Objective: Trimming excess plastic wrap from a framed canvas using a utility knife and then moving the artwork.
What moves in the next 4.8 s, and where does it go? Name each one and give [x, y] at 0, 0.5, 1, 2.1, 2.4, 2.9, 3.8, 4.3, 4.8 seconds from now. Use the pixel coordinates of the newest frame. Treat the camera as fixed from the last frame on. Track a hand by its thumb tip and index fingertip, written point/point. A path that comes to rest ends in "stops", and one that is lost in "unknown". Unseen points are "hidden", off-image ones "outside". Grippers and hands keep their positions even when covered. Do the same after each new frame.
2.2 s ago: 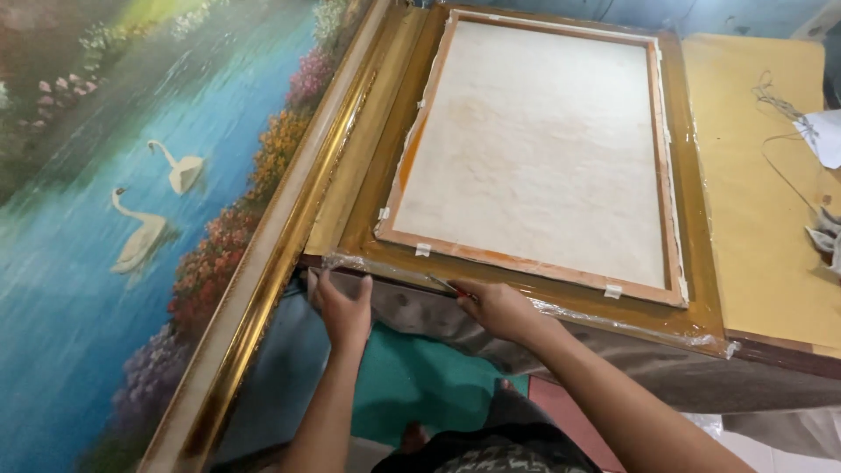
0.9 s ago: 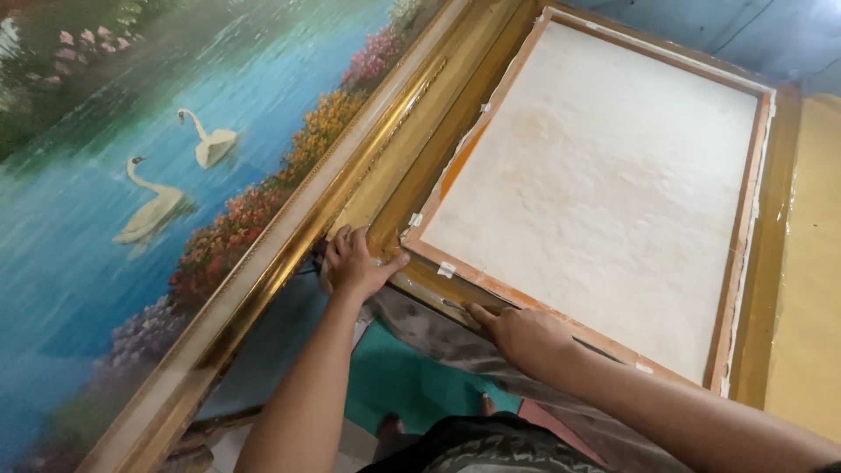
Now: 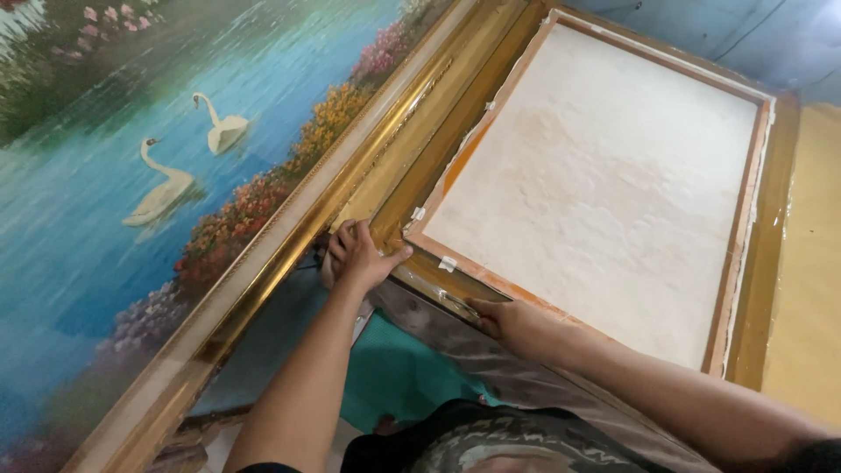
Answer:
red and black handled screwdriver: [469, 309] [471, 313] [495, 300] [458, 278] [476, 301] [636, 377] outside outside outside
left hand: [408, 252]/[370, 228] [410, 253]/[370, 229] [412, 252]/[369, 229] [410, 251]/[370, 230] [411, 264]/[370, 223] [458, 305]/[442, 263] [796, 427]/[798, 390] [785, 432]/[784, 401] [784, 428]/[779, 399]
right hand: [480, 320]/[469, 303] [473, 329]/[473, 304] [473, 315]/[481, 326] [459, 297]/[463, 288] [469, 318]/[474, 310] [611, 384]/[604, 382] outside outside outside

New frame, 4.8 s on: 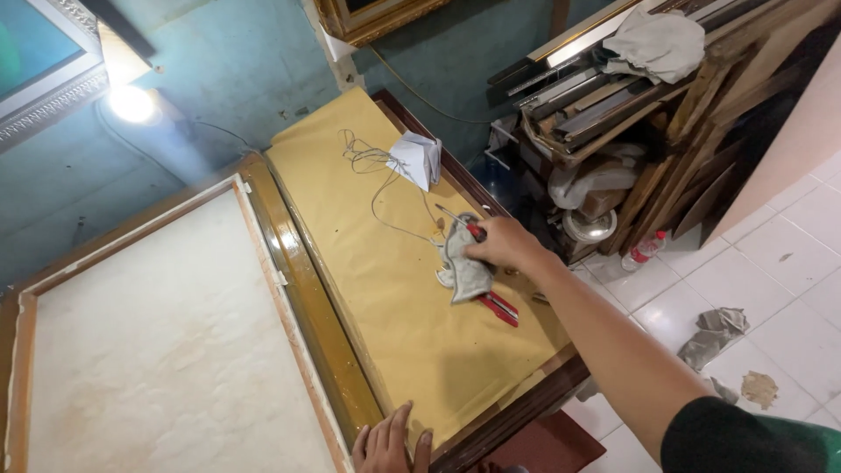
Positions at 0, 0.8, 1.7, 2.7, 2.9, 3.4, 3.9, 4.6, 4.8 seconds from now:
red and black handled screwdriver: [469, 227] [514, 278] outside outside outside outside outside outside outside
crumpled gray cloth: [465, 260] [412, 217] [412, 217] hidden hidden hidden hidden hidden hidden
left hand: [427, 429]/[411, 405] [431, 434]/[412, 409] outside outside outside outside unknown
right hand: [460, 255]/[474, 246] [491, 285]/[495, 298] outside outside outside outside outside outside outside

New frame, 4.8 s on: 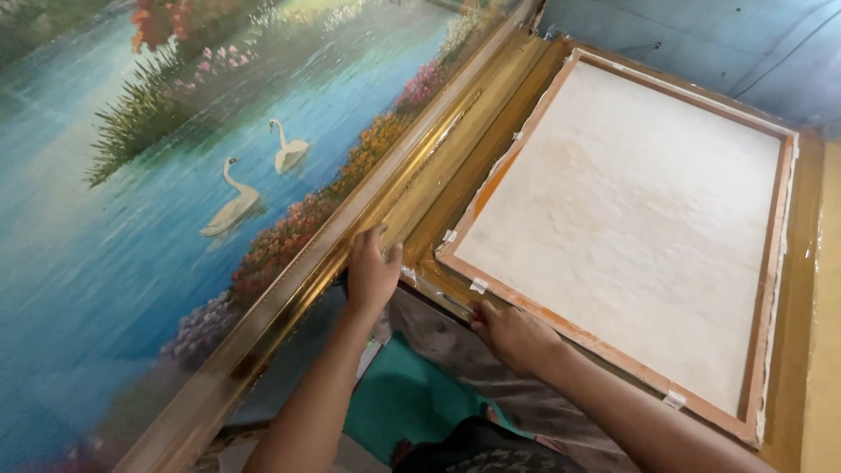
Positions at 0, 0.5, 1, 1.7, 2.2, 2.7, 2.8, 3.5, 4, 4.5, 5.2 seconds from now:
red and black handled screwdriver: [473, 311] [473, 316] [481, 313] [503, 292] [502, 293] [502, 293] [502, 293] [502, 293] [503, 292] [503, 293] [521, 347]
left hand: [399, 246]/[386, 225] [419, 251]/[395, 228] [427, 262]/[414, 221] [466, 322]/[457, 277] [402, 291]/[406, 324] [412, 284]/[411, 317] [412, 284]/[418, 314] [436, 293]/[438, 298] [445, 297]/[439, 292] [424, 271]/[425, 272] [486, 359]/[489, 358]
right hand: [474, 323]/[481, 318] [475, 316]/[482, 338] [479, 315]/[486, 324] [496, 300]/[501, 309] [496, 303]/[501, 312] [495, 304]/[500, 313] [495, 304]/[501, 312] [493, 303]/[502, 311] [495, 302]/[503, 311] [492, 308]/[503, 314] [495, 360]/[496, 358]

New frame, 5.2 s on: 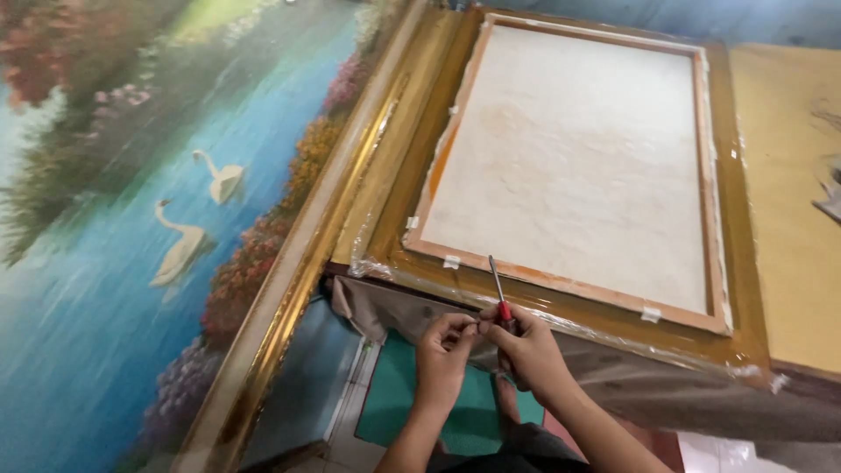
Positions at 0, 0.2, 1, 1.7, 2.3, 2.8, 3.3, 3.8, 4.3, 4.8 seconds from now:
red and black handled screwdriver: [503, 306] [585, 323] outside outside outside [819, 271] [662, 275] [493, 311] [439, 287] [419, 273]
left hand: [475, 326]/[477, 325] [548, 341]/[552, 341] [794, 306]/[769, 317] outside outside [720, 238]/[734, 271] [526, 253]/[542, 256] [399, 267]/[369, 254] [378, 263]/[357, 259] [377, 258]/[361, 261]
right hand: [483, 325]/[484, 323] [552, 343]/[561, 335] outside outside outside [815, 280]/[794, 284] [660, 288]/[648, 291] [491, 327]/[495, 331] [450, 298]/[445, 285] [424, 279]/[419, 271]

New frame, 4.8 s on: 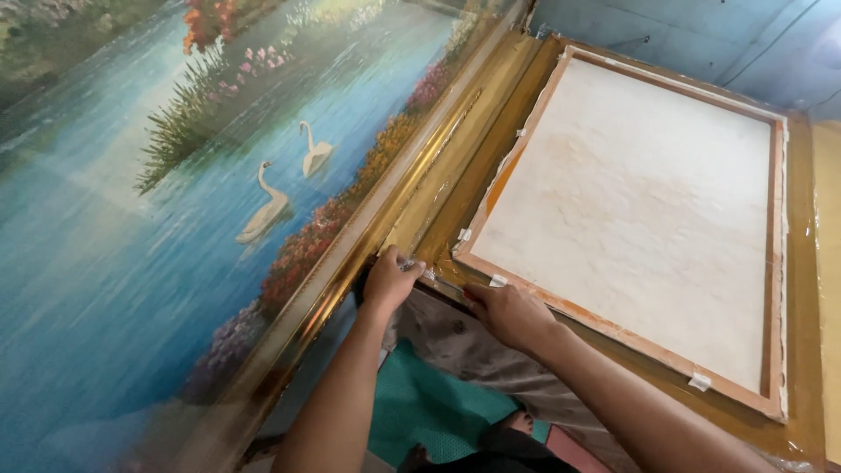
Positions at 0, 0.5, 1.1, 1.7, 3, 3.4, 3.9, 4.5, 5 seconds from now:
red and black handled screwdriver: [465, 293] [458, 301] [459, 297] [458, 296] [439, 255] stops
left hand: [423, 268]/[405, 267] [424, 265]/[406, 260] [410, 265]/[392, 251] [414, 265]/[398, 254] [410, 270]/[413, 255] [410, 265]/[410, 262] stops
right hand: [470, 300]/[464, 290] [456, 307]/[454, 303] [458, 306]/[462, 298] [458, 295]/[462, 309] [438, 280]/[443, 263] stops

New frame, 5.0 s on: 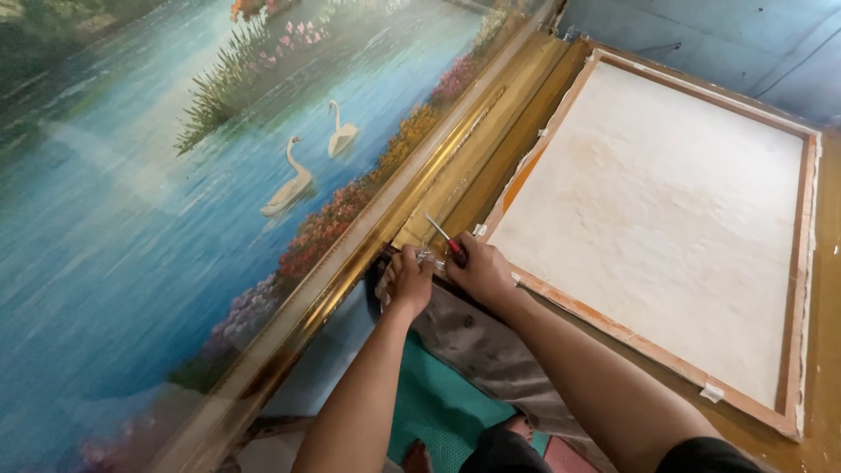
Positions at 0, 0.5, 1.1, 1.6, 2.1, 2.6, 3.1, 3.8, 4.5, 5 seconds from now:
red and black handled screwdriver: [451, 243] [449, 243] [448, 246] [447, 247] [450, 243] [449, 243] [429, 248] [434, 252] [526, 251] [609, 313]
clear plastic wrap: [431, 260] [429, 259] [428, 259] [428, 260] [428, 257] [429, 259] [424, 258] [424, 261] [417, 268] [420, 275]
left hand: [430, 256]/[419, 255] [430, 257]/[419, 258] [435, 258]/[419, 255] [433, 258]/[419, 255] [434, 258]/[421, 254] [433, 258]/[422, 254] [429, 260]/[422, 255] [428, 258]/[422, 249] [416, 275]/[417, 271] [414, 288]/[413, 286]
right hand: [446, 267]/[455, 252] [446, 267]/[452, 253] [447, 267]/[452, 254] [447, 267]/[449, 252] [449, 266]/[454, 252] [447, 266]/[456, 241] [437, 271]/[436, 247] [438, 271]/[445, 249] [511, 278]/[524, 256] [585, 321]/[597, 308]

